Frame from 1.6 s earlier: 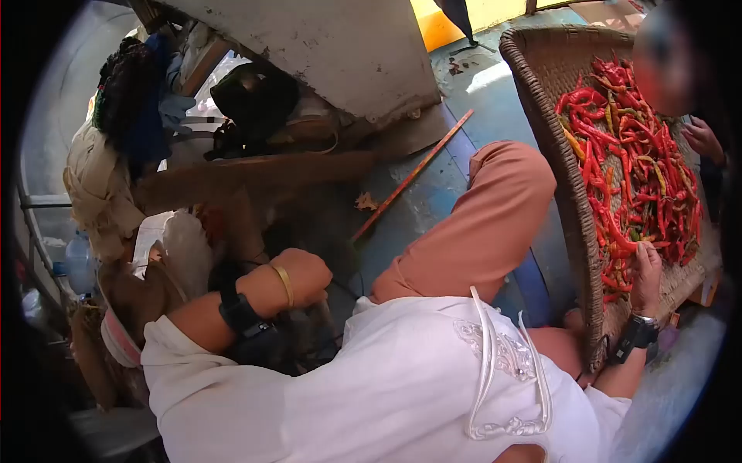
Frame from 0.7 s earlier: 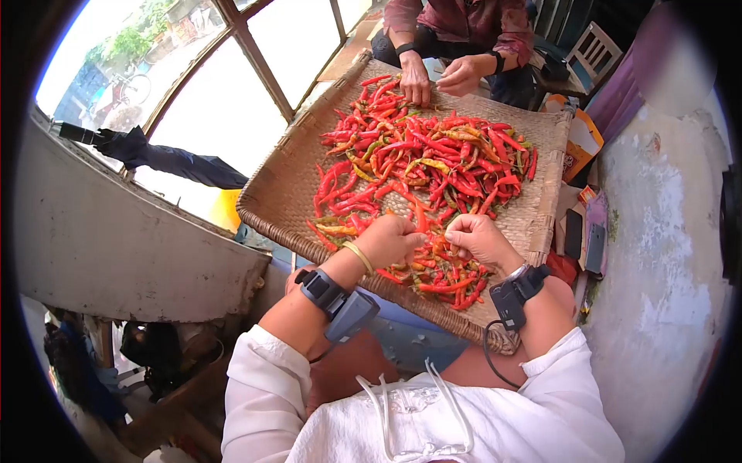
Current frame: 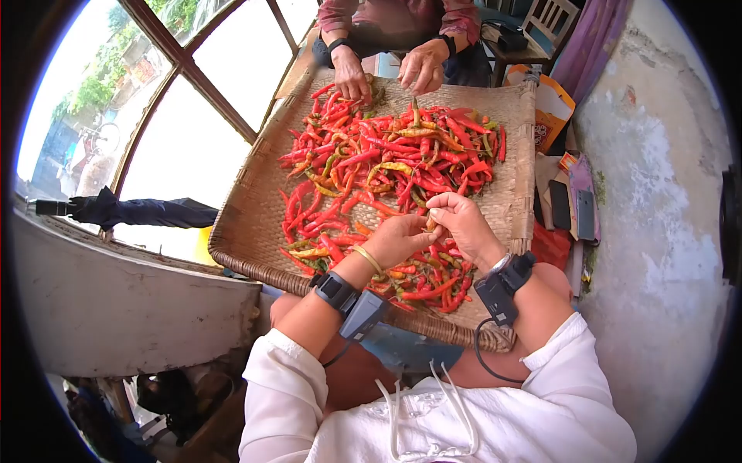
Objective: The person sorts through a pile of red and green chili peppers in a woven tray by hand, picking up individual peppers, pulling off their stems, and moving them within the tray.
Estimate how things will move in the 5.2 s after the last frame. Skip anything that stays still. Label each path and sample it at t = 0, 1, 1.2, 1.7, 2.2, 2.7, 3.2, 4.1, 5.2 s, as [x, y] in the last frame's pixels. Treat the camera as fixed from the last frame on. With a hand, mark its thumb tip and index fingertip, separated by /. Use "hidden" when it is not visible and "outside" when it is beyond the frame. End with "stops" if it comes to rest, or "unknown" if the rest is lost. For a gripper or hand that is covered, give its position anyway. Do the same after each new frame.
red chili pepper: hidden hidden hidden [405, 214] [357, 126] hidden hidden hidden hidden
left hand: [432, 231]/[434, 228] [368, 168]/[358, 140] [368, 174]/[359, 155] [392, 222]/[395, 217] [361, 152]/[354, 130] [394, 256]/[400, 244] [422, 233]/[417, 239] [406, 236]/[399, 236] [359, 223]/[349, 223]
right hand: [433, 209]/[429, 206] [425, 186]/[418, 186] [423, 188]/[418, 188] [414, 203]/[411, 191] [420, 207]/[422, 202] [429, 275]/[417, 260] [419, 197]/[416, 197] [426, 205]/[426, 204] [425, 255]/[425, 249]

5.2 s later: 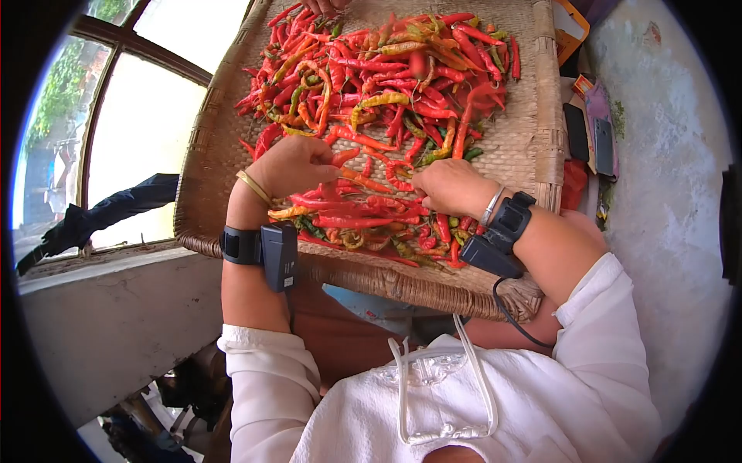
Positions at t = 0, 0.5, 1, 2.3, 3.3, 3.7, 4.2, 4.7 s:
long curved red chili pepper: hidden [296, 64] [290, 38] hidden hidden hidden hidden hidden
left hand: [337, 172]/[326, 172] [271, 51]/[274, 64] [267, 46]/[274, 38] [316, 211]/[318, 202] [368, 190]/[356, 186] [330, 118]/[322, 104] [359, 224]/[357, 207] [390, 208]/[378, 198]
right hand: [429, 199]/[428, 192] [426, 198]/[412, 188] [411, 195]/[403, 181] [403, 168]/[397, 165] [397, 148]/[395, 147] [397, 153]/[392, 152] [399, 178]/[396, 174] [390, 175]/[382, 159]

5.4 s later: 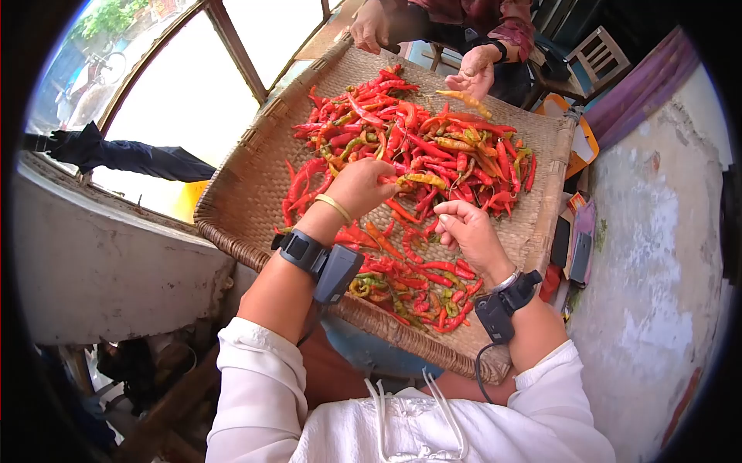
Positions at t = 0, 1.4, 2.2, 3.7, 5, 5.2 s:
yellow-orange chili pepper: hidden [441, 221] [429, 227] hidden [458, 184] [461, 190]
left hand: [394, 188]/[390, 174] [447, 248]/[437, 215] [445, 243]/[426, 240] [444, 231]/[434, 228] [432, 205]/[436, 195] [434, 221]/[435, 211]
right hand: [442, 216]/[434, 212] [433, 233]/[429, 233] [521, 180]/[528, 165] unknown

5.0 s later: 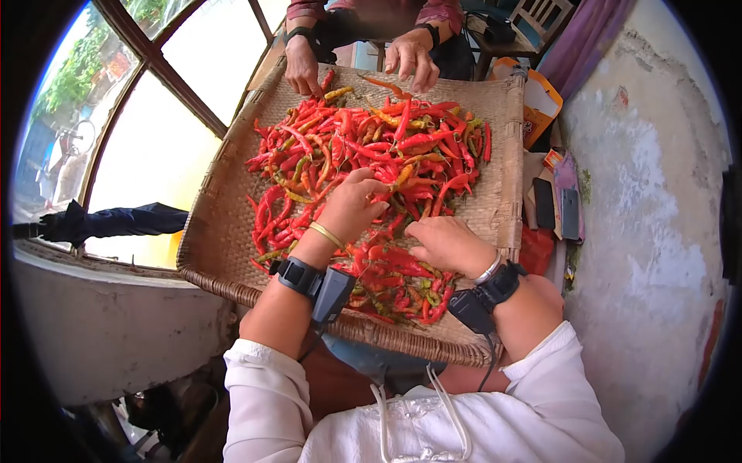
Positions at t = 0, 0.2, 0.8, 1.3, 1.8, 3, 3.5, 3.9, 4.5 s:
red chili pepper: hidden hidden hidden hidden hidden [382, 232] [341, 156] hidden hidden
left hand: [381, 203]/[382, 192] [387, 218]/[387, 208] [367, 215]/[364, 208] [380, 219]/[380, 207] [370, 220]/[375, 208] [372, 245]/[366, 241] [334, 159]/[337, 158] [361, 228]/[356, 221] [370, 242]/[369, 239]
right hand: [415, 251]/[416, 236] [416, 252]/[414, 235] [439, 179]/[432, 183] [424, 192]/[414, 191] [395, 234]/[398, 227] [394, 221]/[389, 220] [415, 197]/[405, 203] [403, 207]/[397, 214] [412, 198]/[405, 204]

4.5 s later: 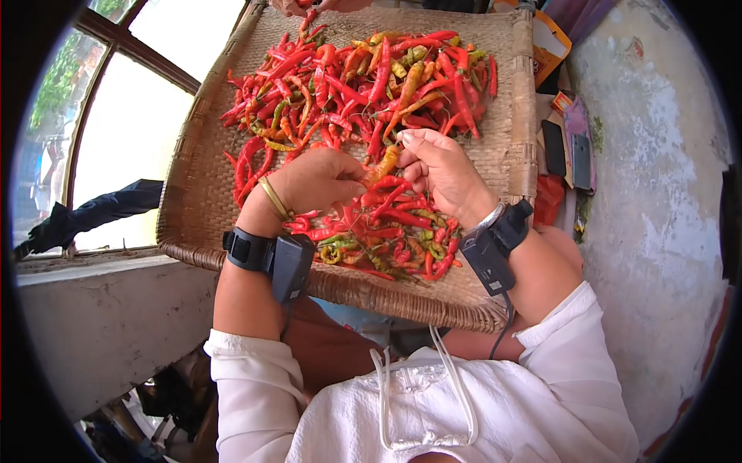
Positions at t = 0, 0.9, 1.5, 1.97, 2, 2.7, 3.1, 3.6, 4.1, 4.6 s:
slender red chili pepper: hidden hidden hidden hidden hidden hidden hidden hidden [384, 212] [274, 68]
left hand: [359, 189]/[358, 186] [383, 194]/[377, 189] [356, 133]/[356, 123] [373, 187]/[373, 178] [373, 186]/[373, 177] [369, 188]/[363, 179] [370, 222]/[375, 197] [374, 229]/[375, 215] [365, 193]/[371, 186] [293, 71]/[297, 69]
right hand: [407, 135]/[399, 143] [386, 182]/[387, 175] [402, 159]/[406, 140] [397, 186]/[399, 174] [397, 186]/[399, 174] [423, 200]/[432, 187] [437, 204]/[438, 195] [444, 203]/[435, 195] [419, 169]/[421, 164] [394, 182]/[391, 180]

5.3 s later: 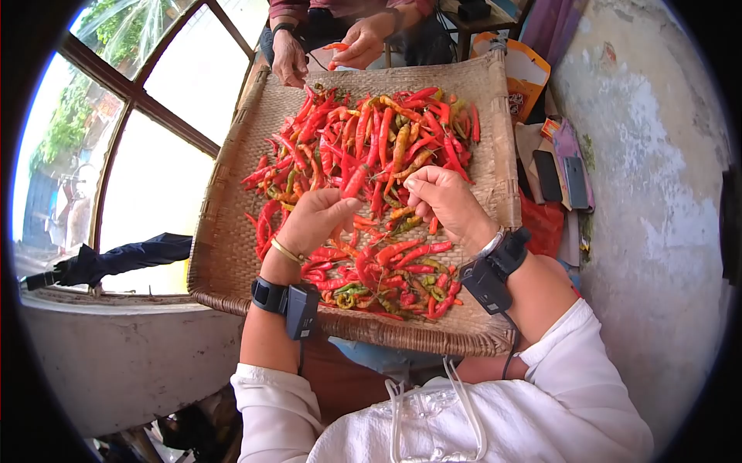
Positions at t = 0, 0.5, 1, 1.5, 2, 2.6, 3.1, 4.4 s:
left hand: [352, 196]/[356, 207] [391, 249]/[396, 240] [385, 265]/[392, 256] [381, 219]/[377, 211] [385, 208]/[377, 179] [379, 226]/[381, 221] [355, 223]/[359, 225] [381, 228]/[376, 221]
right hand: [409, 179]/[408, 191] [392, 191]/[386, 171] [398, 190]/[395, 167] [393, 191]/[391, 165] [384, 195]/[380, 176] [372, 227]/[367, 222] [392, 230]/[390, 222] [379, 219]/[389, 232]

